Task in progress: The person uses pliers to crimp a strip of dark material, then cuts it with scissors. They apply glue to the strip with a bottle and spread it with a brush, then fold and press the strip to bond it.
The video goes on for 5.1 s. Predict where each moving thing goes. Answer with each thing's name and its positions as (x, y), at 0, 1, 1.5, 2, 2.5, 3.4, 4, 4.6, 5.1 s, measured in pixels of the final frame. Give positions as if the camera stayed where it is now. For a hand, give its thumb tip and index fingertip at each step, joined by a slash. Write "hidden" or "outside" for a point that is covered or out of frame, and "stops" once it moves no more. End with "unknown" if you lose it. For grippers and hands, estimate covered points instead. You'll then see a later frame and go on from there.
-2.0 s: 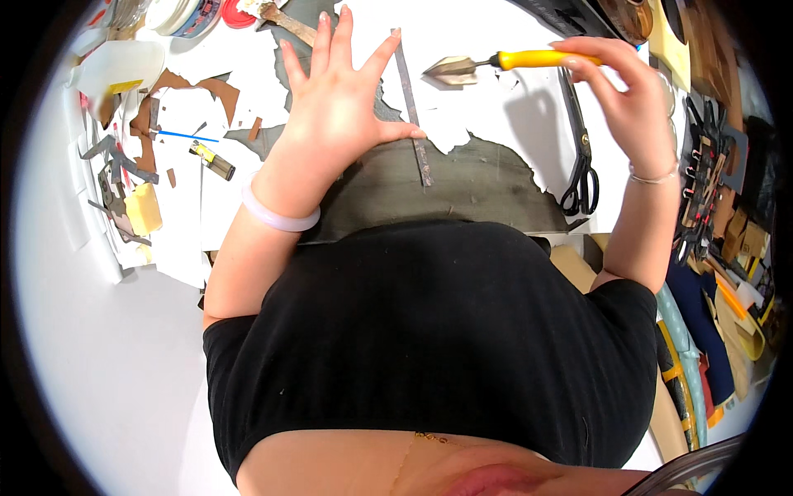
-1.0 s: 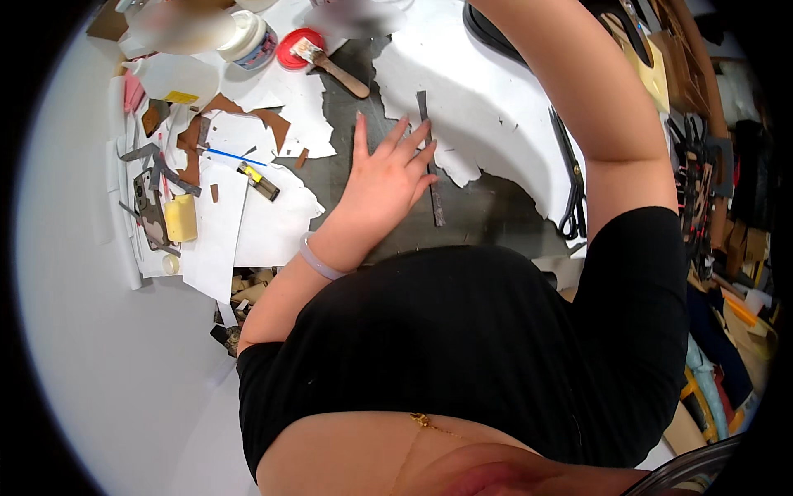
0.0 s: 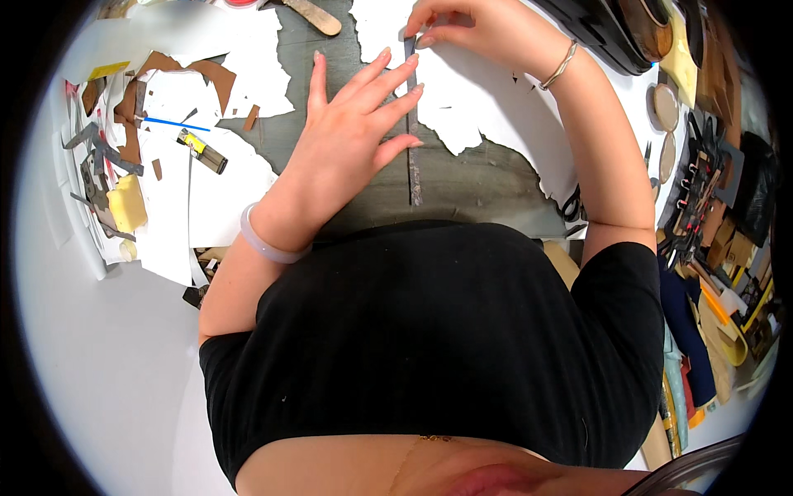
yellow-handled mini iron with pointed metal tip: hidden hidden hidden hidden hidden outside (510, 26) (505, 30) (491, 28)
left hand: (408, 138)/(418, 93) (408, 141)/(421, 89) (408, 139)/(415, 76) stops
right hand: (433, 38)/(418, 27) (429, 32)/(425, 31) (425, 30)/(419, 24) outside unknown

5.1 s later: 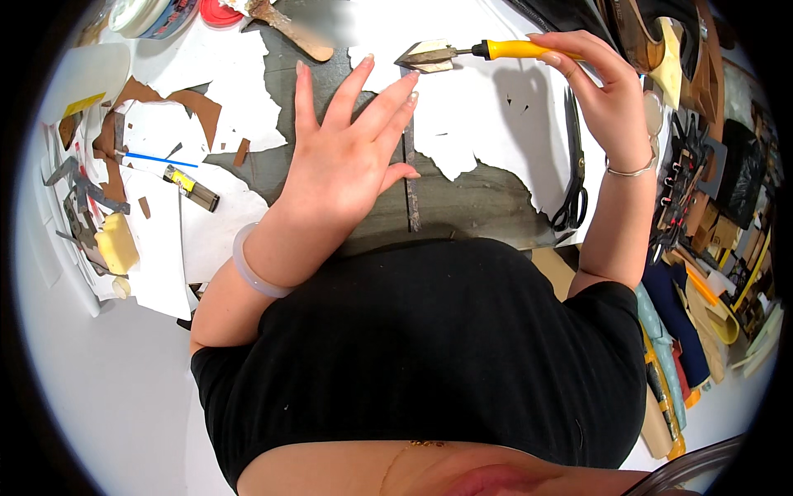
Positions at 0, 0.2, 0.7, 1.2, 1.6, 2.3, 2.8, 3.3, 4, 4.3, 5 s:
yellow-handled mini iron with pointed metal tip: (488, 50) (483, 47) (484, 59) (481, 68) (469, 80) (501, 52) (484, 83) (473, 37) outside hidden hidden
narrow strip of dark grey material: (410, 149) (410, 149) (410, 150) (412, 151) (407, 149) (408, 153) (417, 126) (414, 115) (409, 150) (414, 155) (394, 164)
left hand: (403, 173)/(411, 107) (402, 174)/(411, 107) (401, 174)/(412, 108) (401, 175)/(414, 127) (399, 180)/(412, 140) (405, 215)/(412, 185) (412, 191)/(422, 164) (413, 198)/(423, 169) (408, 232)/(409, 213) (407, 214)/(397, 191) (380, 189)/(367, 188)
right hand: (549, 57)/(538, 39) (544, 58)/(532, 40) (544, 68)/(535, 51) (539, 76)/(528, 56) (533, 86)/(521, 67) (566, 76)/(556, 57) (541, 89)/(529, 68) (525, 50)/(520, 30) unknown

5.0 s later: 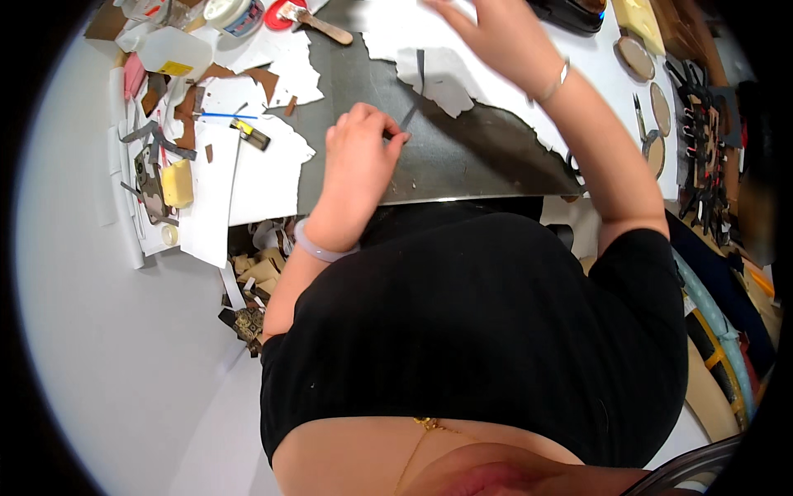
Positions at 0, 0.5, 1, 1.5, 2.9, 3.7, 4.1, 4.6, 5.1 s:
narrow strip of dark grey material: (410, 113) (405, 113) (467, 121) (438, 124) (404, 135) (399, 139) (397, 136) (336, 88) (342, 110)
large black scissors: (579, 109) (579, 109) (579, 109) (579, 112) (529, 152) (530, 156) (526, 153) (566, 85) (566, 108)
left hand: (401, 136)/(391, 134) (407, 124)/(395, 117) (475, 123)/(479, 139) (459, 91)/(474, 99) (437, 84)/(445, 95) (441, 84)/(441, 100) (435, 82)/(436, 99) (315, 49)/(321, 41) (347, 120)/(353, 104)
right hand: (426, 8)/outside (425, 110)/(419, 100) (485, 100)/(470, 87) (585, 156)/(593, 142) (581, 250)/(562, 189) (567, 246)/(566, 190) (561, 244)/(565, 190) (624, 154)/(570, 141) (614, 182)/(561, 159)

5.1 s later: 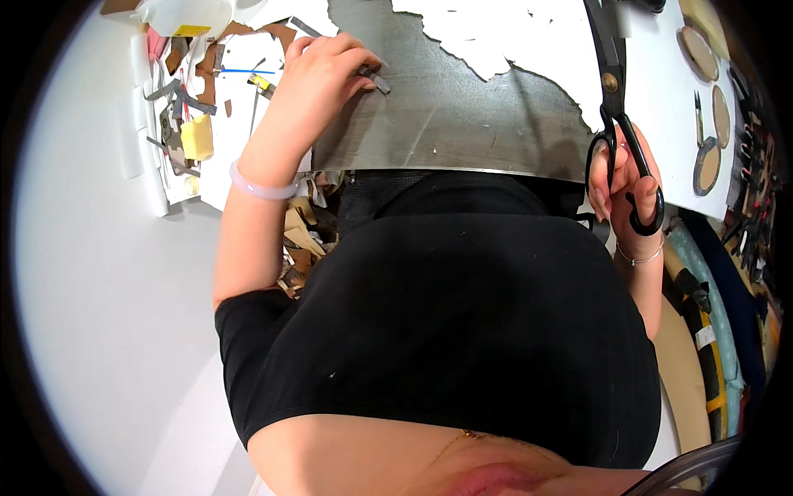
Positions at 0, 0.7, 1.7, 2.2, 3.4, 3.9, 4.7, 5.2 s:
narrow strip of dark grey material: (359, 69) (400, 30) (397, 65) (393, 64) (423, 1) (519, 28) (532, 60) (486, 90)
large black scissors: (611, 84) (568, 106) (557, 118) (552, 120) (626, 64) stops
left hand: (364, 80)/(371, 63) (403, 1)/(420, 6) (426, 33)/(404, 50) (425, 36)/(394, 51) outside outside (527, 16)/(559, 28) (435, 7)/(477, 0)
right hand: (657, 185)/(601, 144) (617, 213)/(582, 158) (582, 241)/(596, 172) (575, 239)/(596, 176) (622, 121)/(644, 106) (526, 74)/(509, 77) (561, 125)/(545, 93) (521, 124)/(502, 118)

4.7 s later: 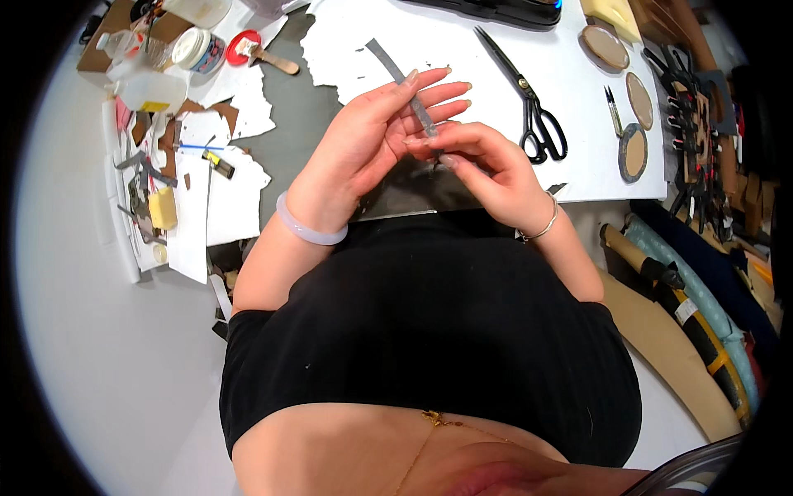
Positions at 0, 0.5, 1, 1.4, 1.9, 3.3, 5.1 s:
narrow strip of dark grey material: (419, 109) (379, 145) (355, 128) (358, 136) (375, 145) (352, 119) (345, 144)
left hand: (408, 72)/(445, 73) (330, 85)/(368, 68) (315, 101)/(377, 93) (346, 114)/(388, 118) (376, 144)/(404, 147) (331, 150)/(372, 163) (343, 125)/(366, 123)
right hand: (452, 158)/(432, 135) (412, 167)/(396, 165) (362, 139)/(357, 141) (378, 129)/(373, 119) (374, 112)/(372, 114) (360, 93)/(352, 96) (498, 97)/(492, 85)

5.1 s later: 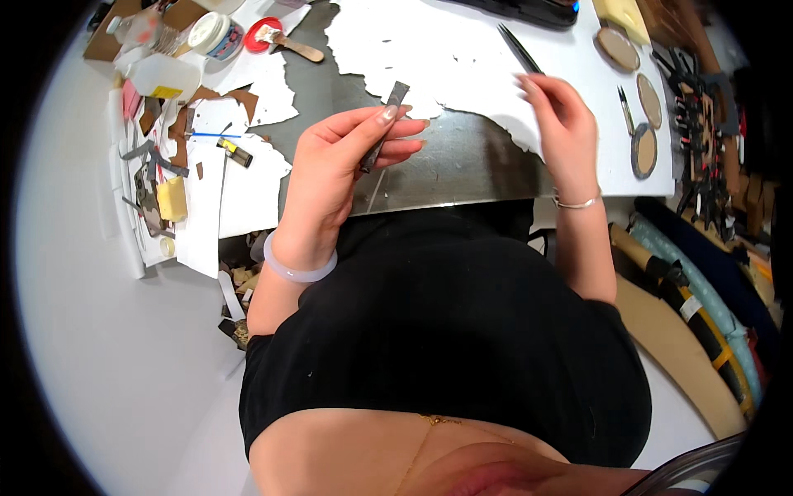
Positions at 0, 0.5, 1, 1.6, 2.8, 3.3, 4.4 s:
narrow strip of dark grey material: (382, 130) (347, 129) (346, 125) (349, 125) (345, 141) (271, 146) hidden
large black scissors: (537, 71) (553, 104) (473, 168) (481, 174) (470, 180) (468, 101) hidden
left hand: (383, 110)/(402, 110) (347, 120)/(361, 133) (338, 135)/(341, 152) (339, 131)/(329, 158) (339, 148)/(325, 169) (270, 152)/(282, 155) (243, 186)/(256, 176)
right hand: (528, 93)/(521, 81) (564, 136)/(561, 130) (554, 276)/(512, 201) (554, 287)/(517, 207) (521, 281)/(512, 215) (509, 195)/(512, 156) (236, 100)/(193, 106)

